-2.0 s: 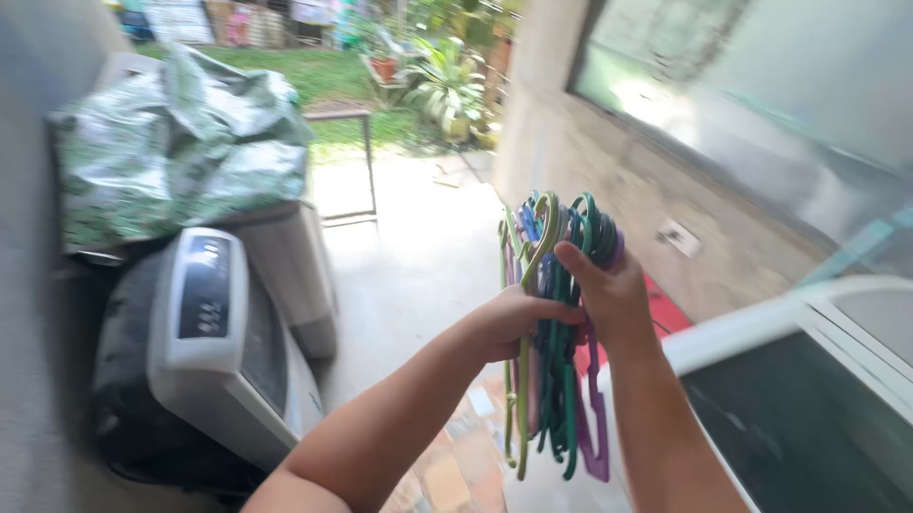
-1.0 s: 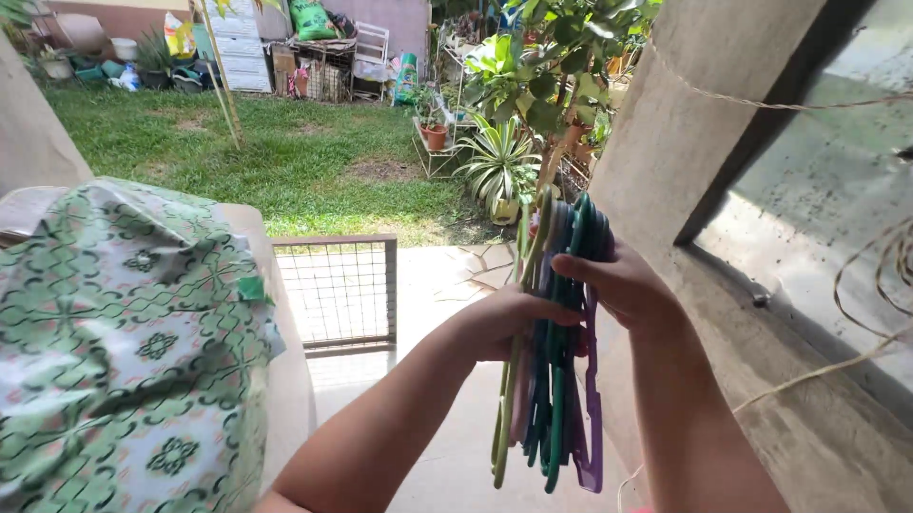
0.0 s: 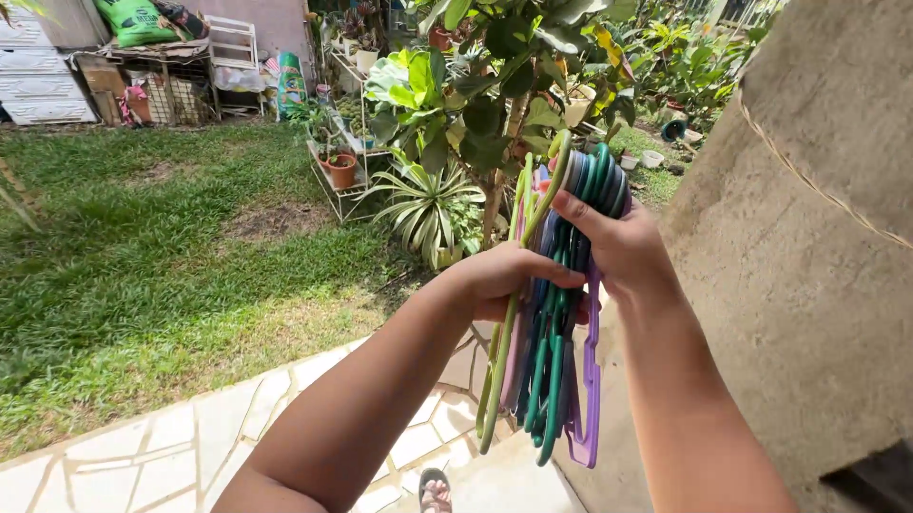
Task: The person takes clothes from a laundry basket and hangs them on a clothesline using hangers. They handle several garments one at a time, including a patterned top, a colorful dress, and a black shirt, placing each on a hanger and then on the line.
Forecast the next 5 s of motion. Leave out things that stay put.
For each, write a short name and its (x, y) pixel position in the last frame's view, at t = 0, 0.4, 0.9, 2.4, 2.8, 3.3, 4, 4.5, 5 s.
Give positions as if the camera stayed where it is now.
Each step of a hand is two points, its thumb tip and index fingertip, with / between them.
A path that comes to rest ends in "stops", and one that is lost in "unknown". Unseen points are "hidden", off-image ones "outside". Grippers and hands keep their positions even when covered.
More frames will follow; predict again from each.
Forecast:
bunch of colorful plastic hangers: (549, 299) (516, 227) (443, 204) (252, 165) (223, 155) (191, 142) (137, 162) (42, 217) outside
purple plastic hanger: (591, 328) (549, 243) (466, 218) (263, 175) (235, 163) (202, 150) (137, 172) (34, 228) outside
left hand: (588, 282)/(580, 279) (543, 214)/(542, 210) (465, 182)/(449, 196) (269, 155)/(268, 164) (236, 147)/(254, 152) (203, 137)/(224, 140) (150, 157)/(178, 164) (53, 212)/(97, 222) outside
right hand: (546, 194)/(562, 197) (503, 135)/(510, 135) (447, 129)/(449, 131) (248, 120)/(255, 118) (214, 108)/(219, 106) (184, 102)/(189, 99) (134, 113)/(139, 111) (63, 165)/(69, 162) outside

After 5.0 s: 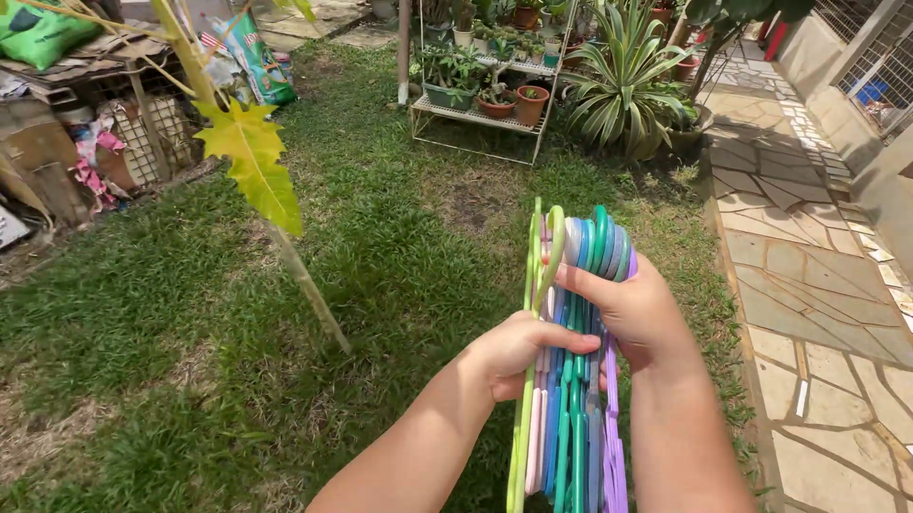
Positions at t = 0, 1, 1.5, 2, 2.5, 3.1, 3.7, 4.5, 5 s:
bunch of colorful plastic hangers: (573, 363) outside outside outside hidden hidden hidden hidden hidden
purple plastic hanger: (613, 385) outside outside outside hidden hidden hidden hidden hidden
left hand: (602, 347)/(602, 331) outside outside outside unknown
right hand: (550, 275)/(561, 257) outside/(191, 498) outside outside unknown

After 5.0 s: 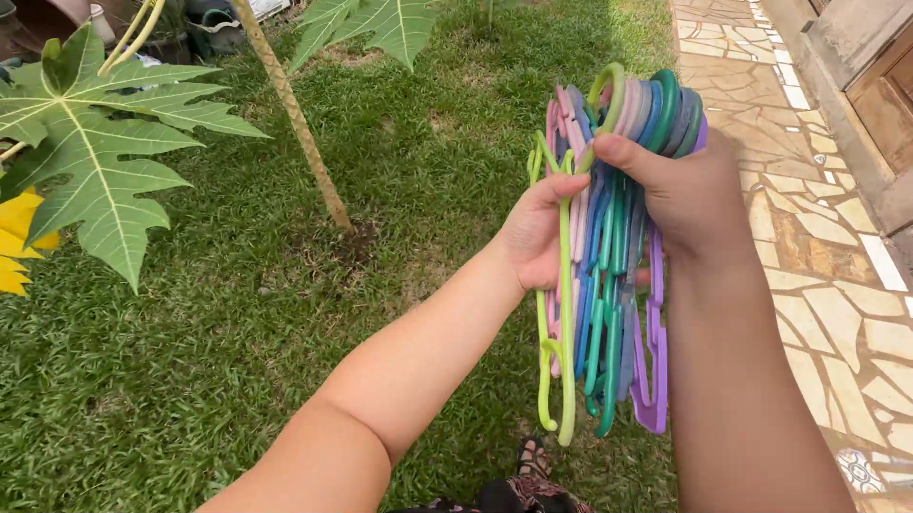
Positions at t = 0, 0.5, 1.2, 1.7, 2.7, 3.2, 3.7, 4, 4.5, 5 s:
bunch of colorful plastic hangers: (606, 256) (545, 371) outside outside hidden hidden (528, 283) (496, 266) (371, 436) outside
purple plastic hanger: (656, 285) (602, 409) outside outside hidden hidden (569, 294) (529, 275) (415, 480) outside
left hand: (595, 178)/(642, 187) (538, 303)/(582, 293) (518, 437)/(562, 450) outside unknown
right hand: (585, 142)/(614, 115) (518, 258)/(548, 230) (486, 381)/(502, 338) outside unknown

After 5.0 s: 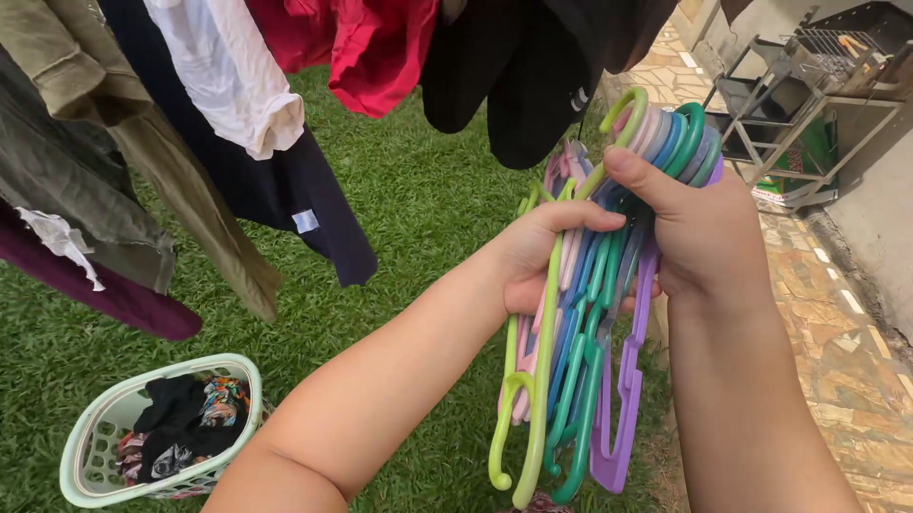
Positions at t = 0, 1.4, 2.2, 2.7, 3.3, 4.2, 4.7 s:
bunch of colorful plastic hangers: (592, 292) outside outside outside outside outside hidden
purple plastic hanger: (638, 321) outside outside outside outside outside hidden
left hand: (621, 224)/(652, 241) outside outside outside outside unknown
right hand: (616, 151)/(629, 147) outside outside outside outside unknown

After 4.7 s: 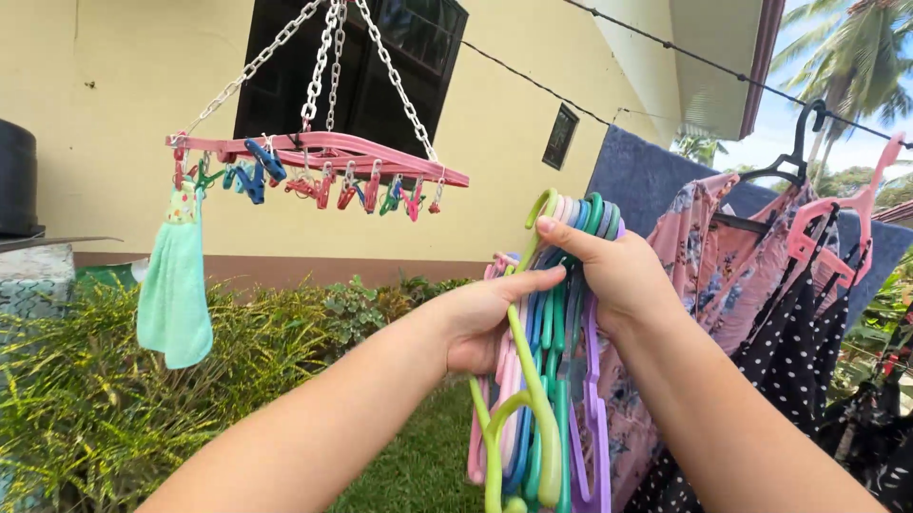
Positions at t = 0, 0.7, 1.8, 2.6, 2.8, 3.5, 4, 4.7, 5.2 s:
bunch of colorful plastic hangers: (542, 349) (549, 130) (590, 80) (621, 124) (612, 129) (618, 97) (608, 106) (577, 112) (577, 112)
purple plastic hanger: (593, 378) (618, 168) (678, 125) (701, 175) (690, 204) (760, 173) (761, 163) (823, 232) (671, 355)
left hand: (566, 276)/(584, 309) (594, 104)/(584, 119) (621, 55)/(624, 72) (627, 88)/(629, 108) (622, 94)/(606, 119) (579, 62)/(595, 82) (542, 97)/(551, 101) (510, 237)/(534, 253) (552, 474)/(587, 455)
right hand: (523, 226)/(537, 227) (577, 24)/(598, 45) (604, 10)/(653, 16) (731, 49)/(744, 45) (730, 49)/(723, 54) (705, 20)/(705, 15) (661, 101)/(624, 122) (810, 139)/(797, 160) (732, 294)/(709, 303)

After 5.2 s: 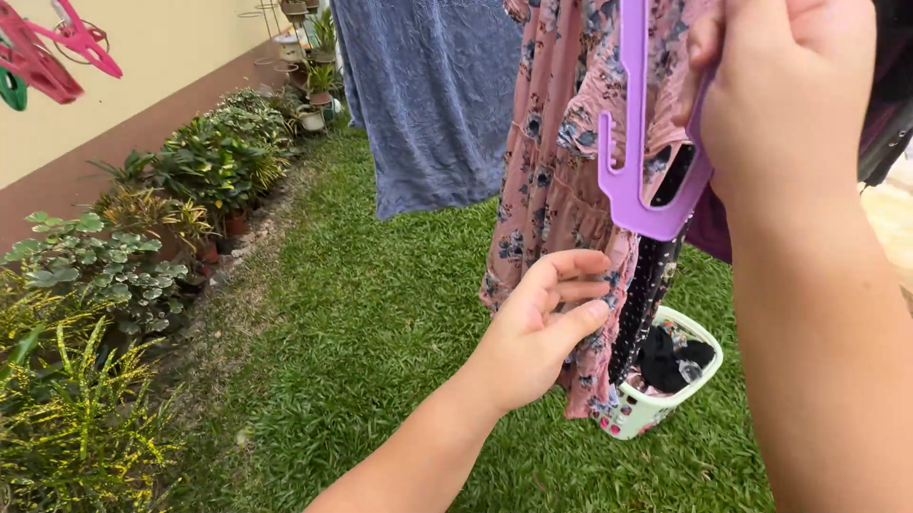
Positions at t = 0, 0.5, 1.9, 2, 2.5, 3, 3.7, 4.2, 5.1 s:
purple plastic hanger: (663, 114) outside (681, 316) (677, 326) (611, 351) (608, 357) (621, 295) (686, 215) (772, 193)
brown and pink patterned top: (638, 382) (638, 382) (638, 382) (638, 382) (638, 382) (646, 380) (652, 335) (676, 275) (880, 191)
left hand: (599, 315)/(601, 268) (660, 5)/outside (679, 344)/(669, 345) (674, 343)/(665, 348) (633, 360)/(618, 355) (625, 374)/(614, 372) (643, 317)/(643, 316) (697, 218)/(697, 219) (833, 247)/(783, 224)
right hand: outside/(711, 15) outside (733, 337)/(725, 328) (712, 345)/(705, 341) (685, 358)/(682, 362) (673, 386)/(666, 389) (657, 372)/(645, 359) (664, 328)/(657, 327) (909, 102)/(908, 106)

